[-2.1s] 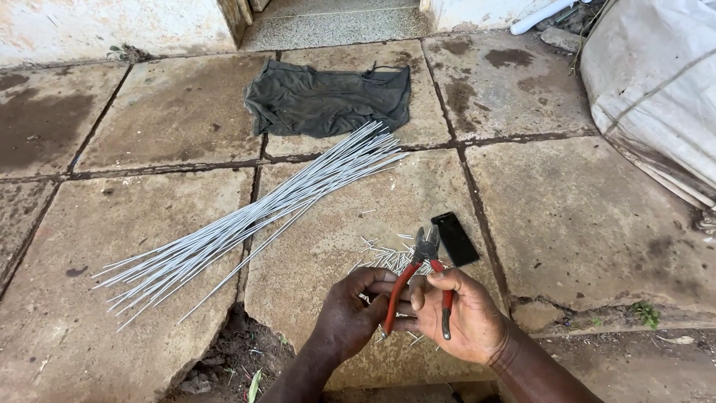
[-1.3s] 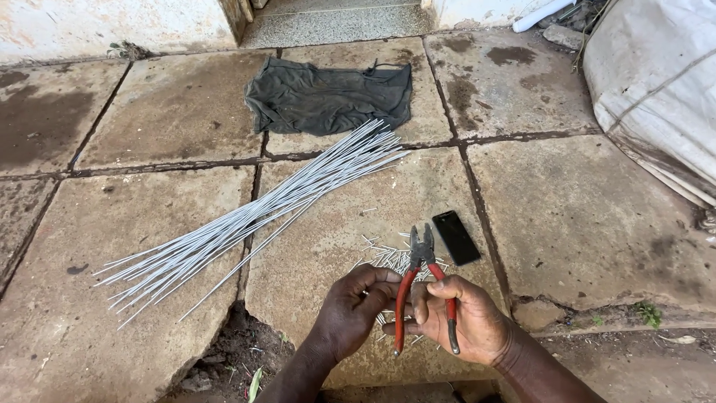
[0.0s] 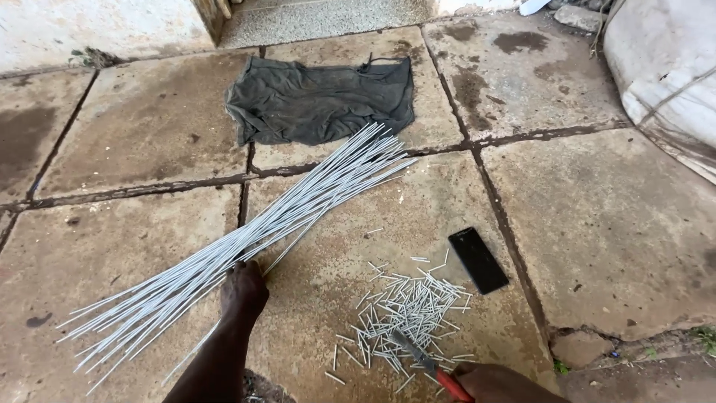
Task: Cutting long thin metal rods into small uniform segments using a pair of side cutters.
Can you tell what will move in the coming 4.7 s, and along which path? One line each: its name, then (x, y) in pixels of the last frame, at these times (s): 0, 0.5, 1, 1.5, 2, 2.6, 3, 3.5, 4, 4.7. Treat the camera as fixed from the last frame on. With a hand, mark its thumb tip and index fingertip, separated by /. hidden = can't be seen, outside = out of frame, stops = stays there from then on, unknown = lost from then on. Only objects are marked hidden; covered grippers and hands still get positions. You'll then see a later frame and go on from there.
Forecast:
red-handled cutting pliers: (434, 369) (448, 354) (490, 320) (491, 316) (572, 255) (452, 322) (455, 324) (430, 355) (425, 349) (422, 349)
long thin metal rod: (277, 260) (285, 298) (336, 275) (348, 259) outside outside outside outside outside outside
long thin metal rod: hidden (265, 307) (285, 304) (257, 332) stops
left hand: (258, 279)/(259, 273) (232, 318)/(236, 309) (323, 265)/(330, 255) (325, 248)/(328, 254) (374, 334)/(369, 335) (436, 360)/(434, 374) (376, 342)/(386, 339) (380, 332)/(384, 360) (383, 332)/(393, 340) (382, 335)/(389, 349)
right hand: outside/(456, 399) (459, 385)/(480, 396) (493, 349)/(526, 368) (493, 339)/(522, 362) (545, 269)/(532, 266) (435, 354)/(435, 361) (450, 355)/(443, 337) (436, 389)/(422, 374) (425, 383)/(439, 374) (414, 372)/outside

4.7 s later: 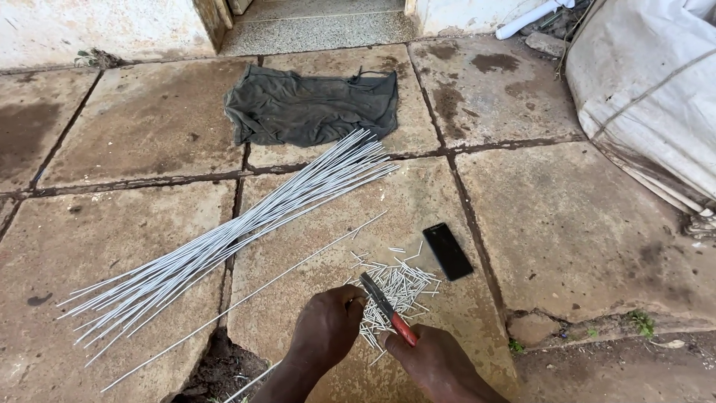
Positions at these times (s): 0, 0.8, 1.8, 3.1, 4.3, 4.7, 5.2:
long thin metal rod: (268, 371) (261, 370) (276, 367) (249, 398) (260, 394) (265, 389) (256, 400)
right hand: (383, 332)/(405, 359) (388, 346)/(409, 360) (382, 320)/(413, 354) (392, 325)/(386, 316) (385, 334)/(392, 342) (377, 325)/(401, 348) (382, 322)/(412, 349)

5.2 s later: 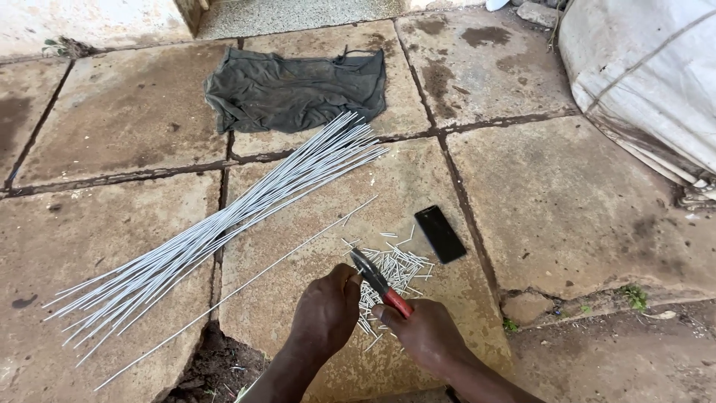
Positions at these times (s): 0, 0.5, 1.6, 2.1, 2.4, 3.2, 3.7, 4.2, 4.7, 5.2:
long thin metal rod: (246, 393) (239, 377) (242, 392) (264, 354) (251, 377) (266, 348) (254, 379) (254, 376) (263, 347) (265, 336)
left hand: (355, 276)/(355, 287) (343, 279)/(346, 292) (348, 286)/(355, 302) (350, 285)/(357, 289) (352, 276)/(352, 294) (346, 274)/(353, 287) (347, 276)/(354, 286) (349, 276)/(352, 293) (344, 282)/(354, 279) (347, 275)/(357, 277)
right hand: (373, 308)/(404, 334) (382, 300)/(384, 331) (370, 316)/(386, 332) (363, 318)/(393, 333) (369, 316)/(379, 326) (375, 313)/(374, 305) (369, 318)/(382, 330) (370, 316)/(382, 331) (378, 308)/(392, 327) (376, 307)/(397, 334)

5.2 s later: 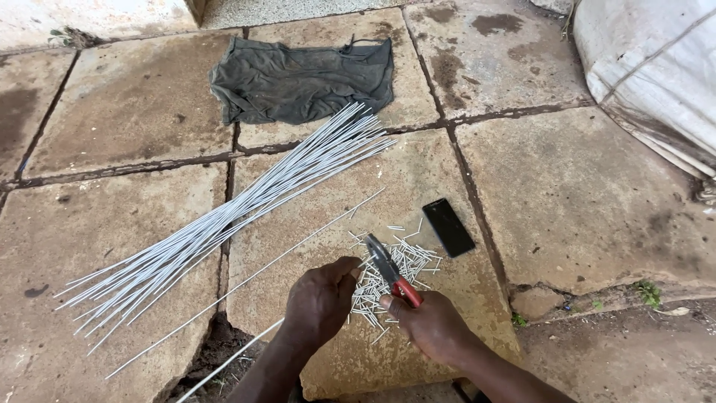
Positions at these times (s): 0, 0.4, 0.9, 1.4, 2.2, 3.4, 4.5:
long thin metal rod: (272, 328) (263, 339) (261, 350) (260, 355) (262, 353) (240, 355) (240, 364)
left hand: (354, 268)/(364, 270) (349, 266)/(362, 268) (346, 273)/(360, 265) (351, 274)/(358, 285) (351, 280)/(360, 288) (357, 271)/(369, 269) (358, 273)/(371, 269)
right hand: (383, 300)/(404, 327) (386, 300)/(383, 317) (384, 304)/(383, 308) (383, 310)/(388, 311) (383, 311)/(390, 317) (390, 307)/(394, 310) (387, 304)/(402, 320)

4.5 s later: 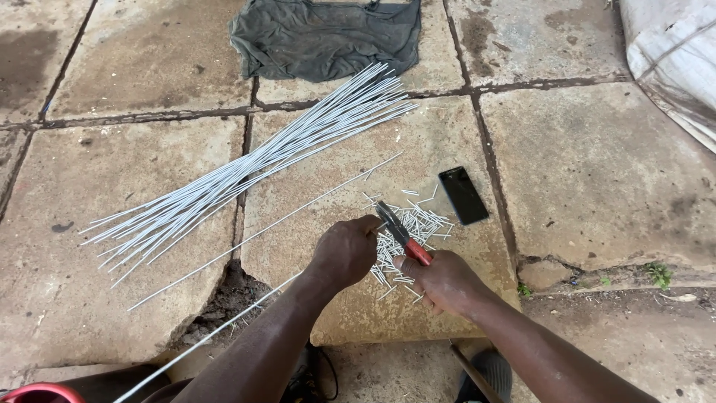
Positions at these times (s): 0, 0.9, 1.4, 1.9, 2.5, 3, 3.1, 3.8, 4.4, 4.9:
long thin metal rod: (255, 305) (254, 300) (260, 302) (244, 323) (265, 307) (259, 290) (257, 293) (262, 300) (263, 300) (250, 279)
left hand: (372, 230)/(385, 228) (370, 218)/(377, 218) (372, 224)/(382, 222) (370, 224)/(377, 227) (373, 226)/(378, 238) (373, 214)/(374, 225) (376, 221)/(379, 230) (362, 228)/(367, 231) (371, 228)/(373, 237) (365, 221)/(372, 227)
right hand: (398, 262)/(412, 279) (408, 248)/(404, 260) (404, 257)/(402, 263) (402, 264)/(402, 261) (397, 253)/(411, 277) (392, 253)/(397, 282) (398, 253)/(402, 280) (406, 251)/(408, 271) (398, 265)/(407, 278) (395, 264)/(411, 277)

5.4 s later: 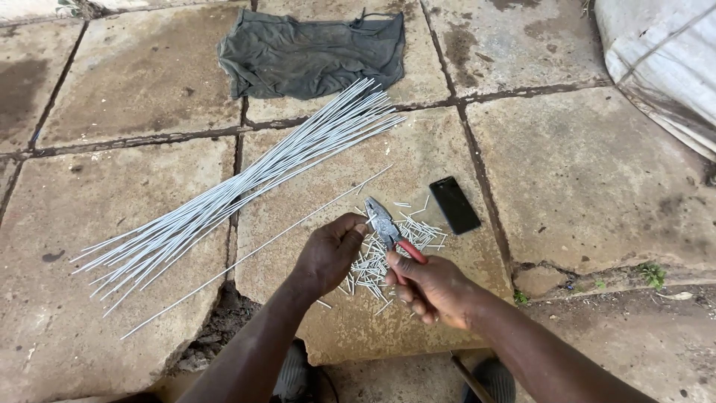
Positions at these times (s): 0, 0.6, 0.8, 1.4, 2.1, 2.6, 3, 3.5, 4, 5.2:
red-handled cutting pliers: (394, 241) (389, 252) (387, 251) (394, 248) (396, 240) (398, 249) (387, 255) stops
long thin metal rod: (367, 222) (256, 307) (258, 307) (256, 297) (270, 301) (252, 316) (264, 317) (266, 313) (231, 348) (214, 367)
left hand: (360, 227)/(373, 233) (359, 238)/(367, 240) (362, 241)/(369, 244) (357, 243)/(364, 249) (370, 231)/(372, 246) (352, 241)/(363, 238) (361, 244)/(365, 250) (360, 244)/(367, 248) (359, 246)/(367, 246) (351, 247)/(364, 260)
right hand: (391, 259)/(395, 286) (393, 276)/(392, 279) (391, 278)/(390, 272) (388, 274)/(404, 290) (386, 266)/(386, 284) (394, 267)/(390, 268) (388, 279)/(389, 283) (389, 283)/(391, 286) (391, 280)/(392, 282) (384, 281)/(386, 282)

